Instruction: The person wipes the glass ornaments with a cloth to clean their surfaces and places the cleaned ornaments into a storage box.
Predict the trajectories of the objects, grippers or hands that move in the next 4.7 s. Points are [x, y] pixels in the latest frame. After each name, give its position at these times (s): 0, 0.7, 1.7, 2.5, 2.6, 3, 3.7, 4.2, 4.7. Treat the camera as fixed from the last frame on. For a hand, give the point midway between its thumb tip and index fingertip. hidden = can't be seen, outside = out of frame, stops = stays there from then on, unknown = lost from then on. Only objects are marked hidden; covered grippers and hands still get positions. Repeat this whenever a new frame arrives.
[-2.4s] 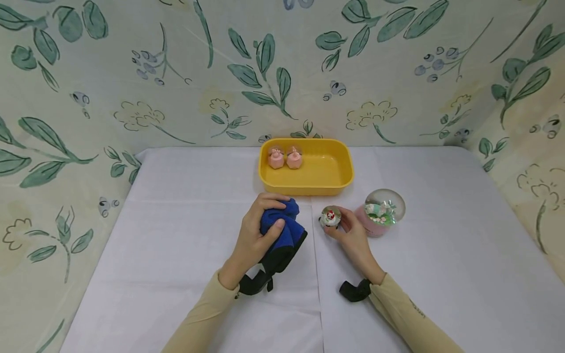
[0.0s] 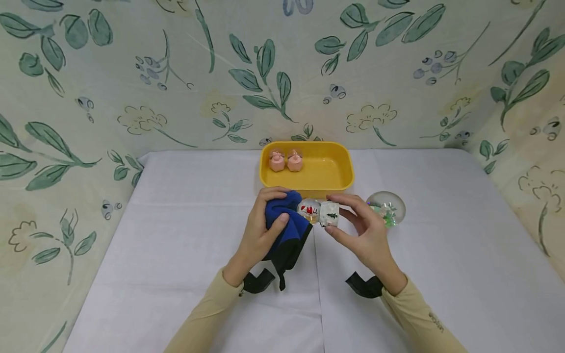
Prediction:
small snow globe with white base: [319, 212] [314, 223] [313, 223] [312, 219] [313, 220] [313, 218] [308, 220] [314, 221] [309, 220]
left hand: [291, 205] [303, 213] [295, 215] [292, 209] [292, 210] [294, 214] [289, 213] [295, 214] [289, 211]
right hand: [333, 215] [326, 229] [321, 229] [320, 226] [321, 226] [320, 223] [316, 229] [320, 225] [316, 229]

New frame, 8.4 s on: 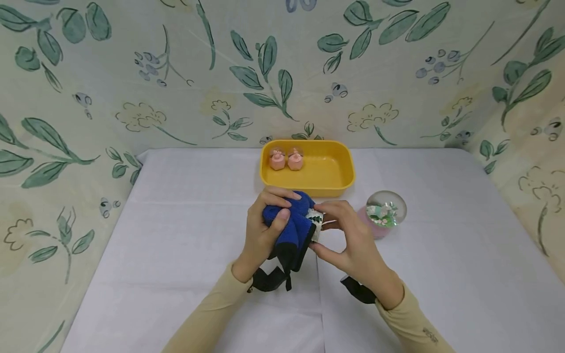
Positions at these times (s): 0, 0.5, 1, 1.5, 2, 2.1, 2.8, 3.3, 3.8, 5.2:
blue cloth with black edge: [290, 227] [297, 231] [293, 229] [298, 231] [288, 223] [285, 221] [283, 218] [289, 221] [296, 226] [297, 230]
small snow globe with white base: [313, 220] [318, 221] [315, 224] [320, 225] [319, 226] [320, 225] [332, 218] [327, 219] [319, 226] [319, 228]
left hand: [292, 209] [297, 216] [297, 212] [300, 218] [288, 208] [285, 205] [280, 201] [291, 206] [306, 212] [302, 217]
right hand: [318, 227] [323, 226] [317, 227] [321, 227] [326, 228] [326, 228] [336, 216] [332, 220] [330, 235] [324, 231]

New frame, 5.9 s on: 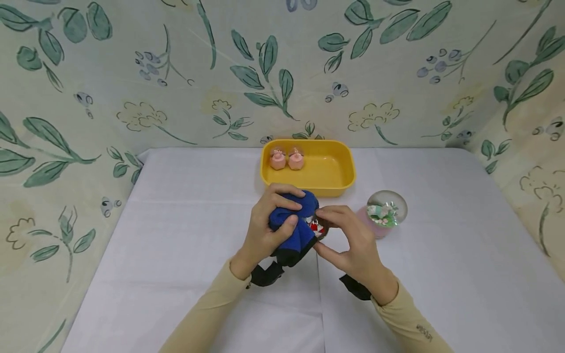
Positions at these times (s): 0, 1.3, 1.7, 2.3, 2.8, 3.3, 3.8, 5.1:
blue cloth with black edge: [294, 227] [298, 222] [303, 217] [304, 224] [301, 220] [303, 226] [301, 221] [301, 220]
small snow globe with white base: [316, 226] [320, 218] [325, 219] stops
right hand: [322, 228] [324, 220] [332, 223] [331, 220] [330, 220] [329, 222] [327, 221] [332, 221]

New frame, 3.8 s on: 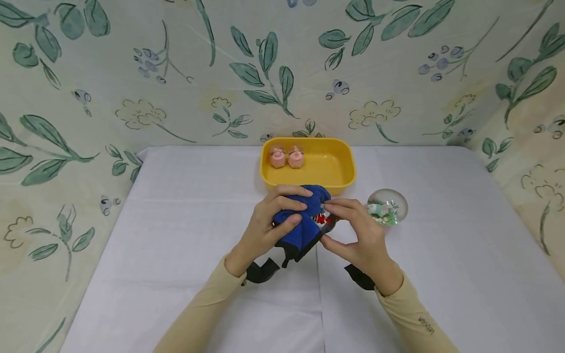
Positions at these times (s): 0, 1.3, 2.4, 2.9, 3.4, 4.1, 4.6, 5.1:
blue cloth with black edge: [301, 221] [301, 219] [296, 223] [298, 219] [293, 213] [276, 209] [271, 210] [270, 211]
small snow globe with white base: [322, 219] [325, 218] [322, 217] [324, 211] [324, 207] [342, 184] [335, 166] [324, 155]
left hand: [307, 215] [311, 220] [305, 212] [308, 210] [300, 203] [283, 197] [277, 197] [276, 198]
right hand: [328, 221] [333, 220] [329, 219] [329, 212] [338, 208] [353, 177] [344, 158] [331, 146]

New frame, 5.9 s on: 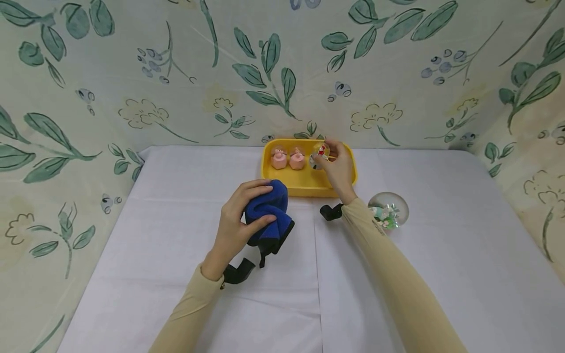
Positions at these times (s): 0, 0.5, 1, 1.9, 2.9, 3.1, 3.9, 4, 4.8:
right hand: [325, 147] [322, 148] [321, 150] [322, 153] [331, 140] [339, 135] [402, 147] [412, 152] [413, 201]

